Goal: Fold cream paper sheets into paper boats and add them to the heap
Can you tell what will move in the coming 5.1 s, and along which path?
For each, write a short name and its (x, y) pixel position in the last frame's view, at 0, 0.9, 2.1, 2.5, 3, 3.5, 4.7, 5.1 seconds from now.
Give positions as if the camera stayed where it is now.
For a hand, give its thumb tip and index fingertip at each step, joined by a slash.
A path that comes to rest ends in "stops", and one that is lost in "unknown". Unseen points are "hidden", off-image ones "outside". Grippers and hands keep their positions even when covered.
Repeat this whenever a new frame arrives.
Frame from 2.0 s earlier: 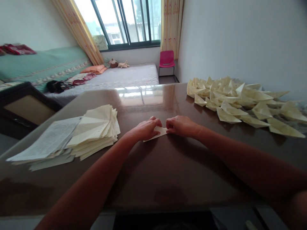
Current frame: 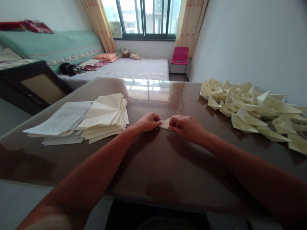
folded cream paper sheet: (166, 124) (168, 124) (169, 128) (169, 128) (173, 125) (170, 125) (172, 129) (173, 123)
left hand: (162, 123)/(161, 125) (164, 124)/(163, 123) (165, 127)/(161, 130) (165, 128)/(161, 132) (166, 125)/(159, 130) (167, 130)/(160, 131) (165, 123)/(164, 125) (167, 121)/(162, 126)
right hand: (172, 127)/(174, 128) (169, 126)/(166, 120) (167, 124)/(165, 126) (167, 124)/(165, 126) (172, 123)/(168, 119) (173, 131)/(166, 121) (171, 121)/(170, 123) (171, 126)/(167, 118)

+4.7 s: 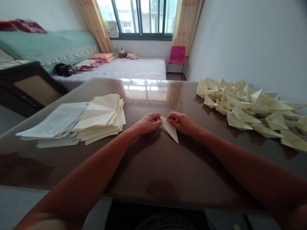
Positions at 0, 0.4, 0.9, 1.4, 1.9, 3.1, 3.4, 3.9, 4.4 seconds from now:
folded cream paper sheet: (169, 128) (170, 123) (169, 119) (169, 126) (166, 129) stops
left hand: (162, 122)/(160, 125) (164, 121)/(159, 126) (168, 122)/(164, 123) (163, 123)/(163, 119) (160, 128)/(163, 124) (160, 129)/(169, 124) (160, 129)/(168, 126) (161, 128)/(163, 131) (164, 136)/(164, 134)
right hand: (168, 121)/(167, 122) (168, 126)/(164, 118) (171, 122)/(167, 122) (169, 121)/(162, 118) (173, 126)/(170, 124) (174, 129)/(173, 129) (170, 129)/(171, 129) (169, 132)/(167, 132) (172, 136)/(166, 135)

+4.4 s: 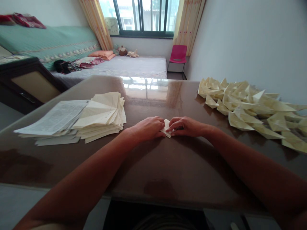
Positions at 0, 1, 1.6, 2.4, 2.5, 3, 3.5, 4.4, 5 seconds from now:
left hand: (165, 135)/(165, 133) (163, 129)/(162, 131) (161, 126)/(163, 127) (161, 124)/(162, 122) (162, 124)/(162, 122) (164, 124)/(163, 121) (164, 126)/(167, 127) unknown
right hand: (173, 136)/(167, 134) (174, 132)/(170, 130) (170, 126)/(173, 127) (170, 124)/(171, 123) (170, 124)/(172, 123) (171, 123)/(171, 122) (171, 122)/(170, 122) (172, 126)/(176, 125) (173, 128)/(174, 126)

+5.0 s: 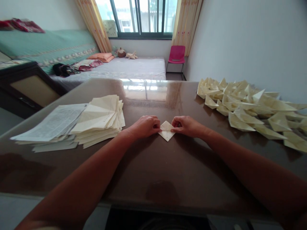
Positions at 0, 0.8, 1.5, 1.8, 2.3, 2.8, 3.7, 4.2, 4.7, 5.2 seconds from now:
folded cream paper sheet: (166, 131) (164, 134) (170, 116) (167, 124) (168, 125) (168, 124) stops
left hand: (161, 130)/(158, 130) (164, 134)/(165, 124) (166, 121)/(165, 119) (163, 125)/(165, 125) (164, 129)/(165, 130) (164, 124)/(163, 124) (164, 131)/(164, 130) (162, 124)/(159, 126) (162, 123)/(159, 125) (166, 128)/(172, 125)
right hand: (172, 131)/(174, 128) (169, 131)/(169, 130) (168, 123)/(167, 121) (172, 126)/(171, 125) (176, 129)/(178, 132) (173, 125)/(174, 126) (180, 126)/(179, 126) (177, 125)/(178, 126) (174, 123)/(178, 124) (174, 123)/(179, 124)

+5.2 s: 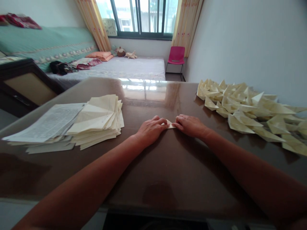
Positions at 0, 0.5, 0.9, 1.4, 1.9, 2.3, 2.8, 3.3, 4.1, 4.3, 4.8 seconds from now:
folded cream paper sheet: (170, 125) (168, 124) (167, 124) (167, 124) (167, 125) (165, 124) (165, 119) (167, 118) (167, 124) (167, 124) (167, 130)
left hand: (166, 130)/(171, 127) (163, 131)/(170, 127) (161, 133)/(166, 127) (158, 134)/(158, 134) (161, 129)/(158, 129) (161, 130)/(158, 126) (159, 124)/(161, 117) (165, 118)/(164, 113) (167, 126)/(172, 118) (165, 125)/(170, 119) (164, 127)/(165, 123)
right hand: (174, 124)/(178, 126) (174, 128)/(167, 123) (175, 129)/(169, 122) (180, 134)/(179, 134) (171, 127)/(171, 121) (171, 128)/(171, 124) (171, 125)/(172, 124) (169, 121)/(167, 118) (166, 129)/(163, 125) (168, 128)/(163, 121) (169, 128)/(166, 124)

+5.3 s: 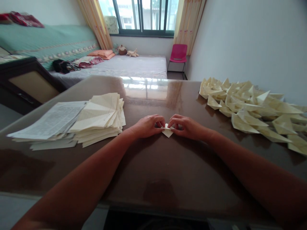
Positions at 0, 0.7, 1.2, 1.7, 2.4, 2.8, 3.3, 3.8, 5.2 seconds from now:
folded cream paper sheet: (167, 131) (167, 131) (168, 130) (167, 129) (167, 130) (169, 131) (168, 131) (168, 130) (170, 125)
left hand: (164, 130)/(164, 129) (168, 133)/(164, 128) (165, 137)/(163, 140) unknown
right hand: (173, 131)/(169, 130) (170, 132)/(168, 128) (174, 136)/(168, 132) (175, 139)/(170, 135) (173, 140)/(169, 137) (172, 132)/(169, 130) (170, 134)/(167, 125) (170, 130)/(171, 126) (170, 124)/(173, 124)

